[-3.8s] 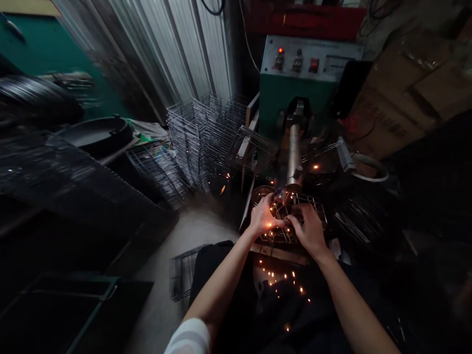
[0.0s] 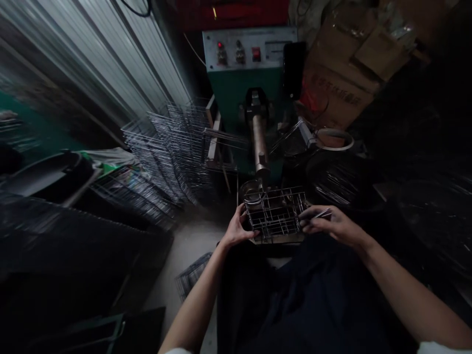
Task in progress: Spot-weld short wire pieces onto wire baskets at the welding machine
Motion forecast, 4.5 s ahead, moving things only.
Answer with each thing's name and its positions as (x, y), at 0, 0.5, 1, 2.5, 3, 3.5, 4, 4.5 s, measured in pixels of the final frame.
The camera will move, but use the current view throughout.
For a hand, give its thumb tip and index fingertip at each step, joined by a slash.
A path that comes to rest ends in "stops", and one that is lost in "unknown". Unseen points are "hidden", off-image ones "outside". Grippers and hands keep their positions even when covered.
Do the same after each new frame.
wire basket: (276, 215) (270, 212) (265, 207) (262, 200) (267, 225) (272, 217) (272, 211) (268, 205)
bunch of short wire pieces: (316, 215) (282, 214) (276, 209) (290, 204) (290, 220) (278, 219) (278, 213) (282, 205)
left hand: (259, 232)/(248, 203) (254, 234)/(243, 204) (251, 228)/(239, 201) (248, 224)/(237, 197) (256, 238)/(251, 202) (263, 230)/(258, 198) (264, 223)/(256, 193) (261, 211)/(252, 185)
right hand: (310, 218)/(302, 217) (282, 220)/(269, 217) (276, 213)/(265, 212) (282, 208)/(287, 207) (281, 222)/(285, 224) (274, 225)/(271, 226) (280, 219)/(268, 216) (274, 205)/(269, 206)

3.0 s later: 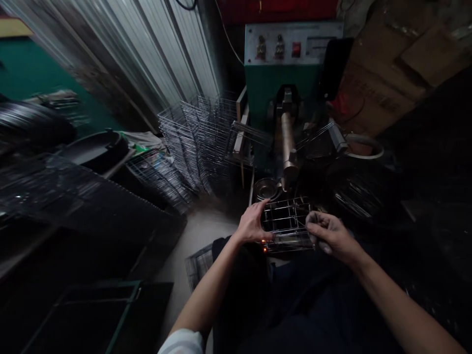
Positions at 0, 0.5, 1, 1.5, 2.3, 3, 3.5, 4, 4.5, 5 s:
wire basket: (286, 224) (291, 217) (291, 212) (288, 205) (279, 193) (281, 234) (292, 216) (291, 207) (284, 203) (283, 194)
bunch of short wire pieces: (313, 223) (297, 221) (297, 215) (303, 207) (312, 195) (304, 229) (296, 221) (294, 211) (303, 209) (312, 207)
left hand: (272, 236)/(270, 200) (280, 229)/(279, 196) (282, 222)/(278, 192) (280, 210)/(274, 182) (266, 209)/(248, 173) (274, 242)/(270, 198) (284, 228)/(278, 186) (284, 216)/(278, 177) (285, 204)/(274, 168) (279, 197)/(268, 159)
right hand: (305, 224)/(306, 226) (292, 226)/(289, 226) (298, 221)/(286, 216) (294, 206)/(288, 206) (308, 196)/(308, 193) (309, 223)/(300, 224) (297, 227)/(285, 221) (298, 215)/(285, 210) (292, 199)/(292, 200) (300, 192)/(299, 190)

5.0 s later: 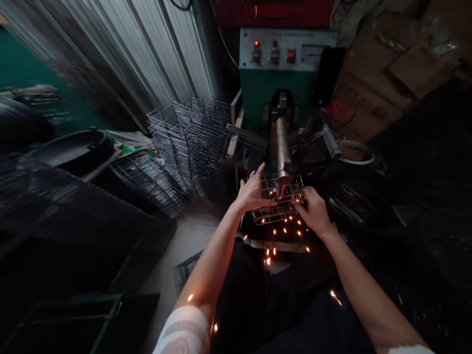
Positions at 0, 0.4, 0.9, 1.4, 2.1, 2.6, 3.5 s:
wire basket: (277, 200) (275, 197) (274, 244) (287, 222) (284, 215) (278, 202) (279, 188)
bunch of short wire pieces: (307, 214) (316, 213) (290, 246) (291, 226) hidden hidden hidden
left hand: (273, 203)/(262, 164) (260, 221)/(250, 194) (268, 252)/(263, 207) (276, 234)/(271, 189) (276, 222)/(269, 179) (272, 204)/(266, 164) (260, 167)/(266, 156)
right hand: (295, 199)/(294, 196) (310, 210)/(313, 209) (281, 247)/(279, 251) (293, 233)/(281, 224) (289, 218)/(281, 214) (286, 199)/(288, 198) (292, 166)/(293, 167)

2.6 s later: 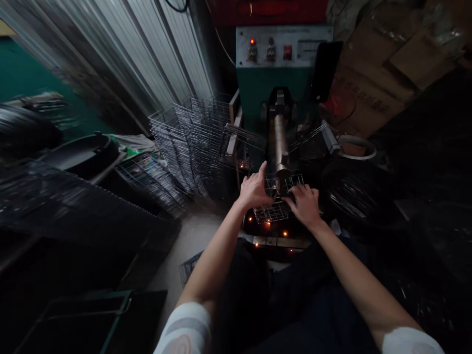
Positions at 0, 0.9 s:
wire basket: (278, 199) (279, 186)
left hand: (272, 201)/(265, 162) (259, 165)/(266, 154)
right hand: (286, 196)/(288, 195) (292, 163)/(293, 164)

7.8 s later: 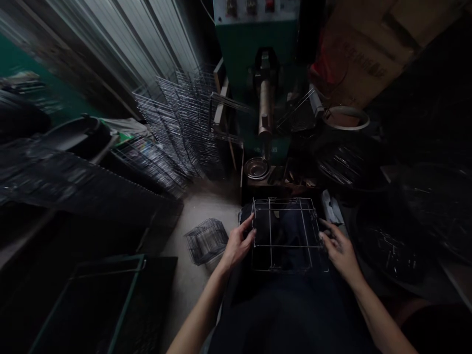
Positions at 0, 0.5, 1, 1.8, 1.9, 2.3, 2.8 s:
left hand: (256, 230)/(254, 213) (255, 235)/(254, 216) (252, 261)/(253, 216) (259, 228)/(256, 212) (258, 228)/(256, 213) (257, 237)/(256, 223) (267, 271)/(255, 227)
right hand: (320, 234)/(320, 222) (322, 241)/(317, 225) (327, 265)/(318, 226) (318, 224)/(318, 207) (318, 225)/(316, 210) (319, 236)/(317, 221) (323, 240)/(319, 224)

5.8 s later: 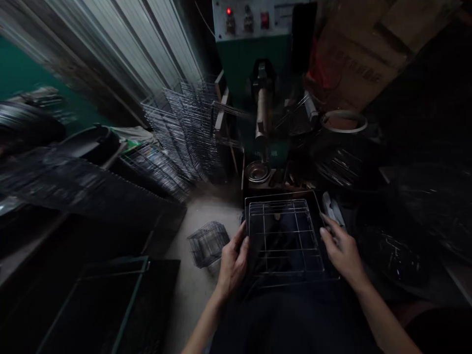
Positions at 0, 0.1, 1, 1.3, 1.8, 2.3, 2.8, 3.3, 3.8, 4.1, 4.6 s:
wire basket: (285, 239) (281, 239) (284, 238) (284, 238) (283, 236) (277, 248) (300, 197) (288, 216) (286, 215) stops

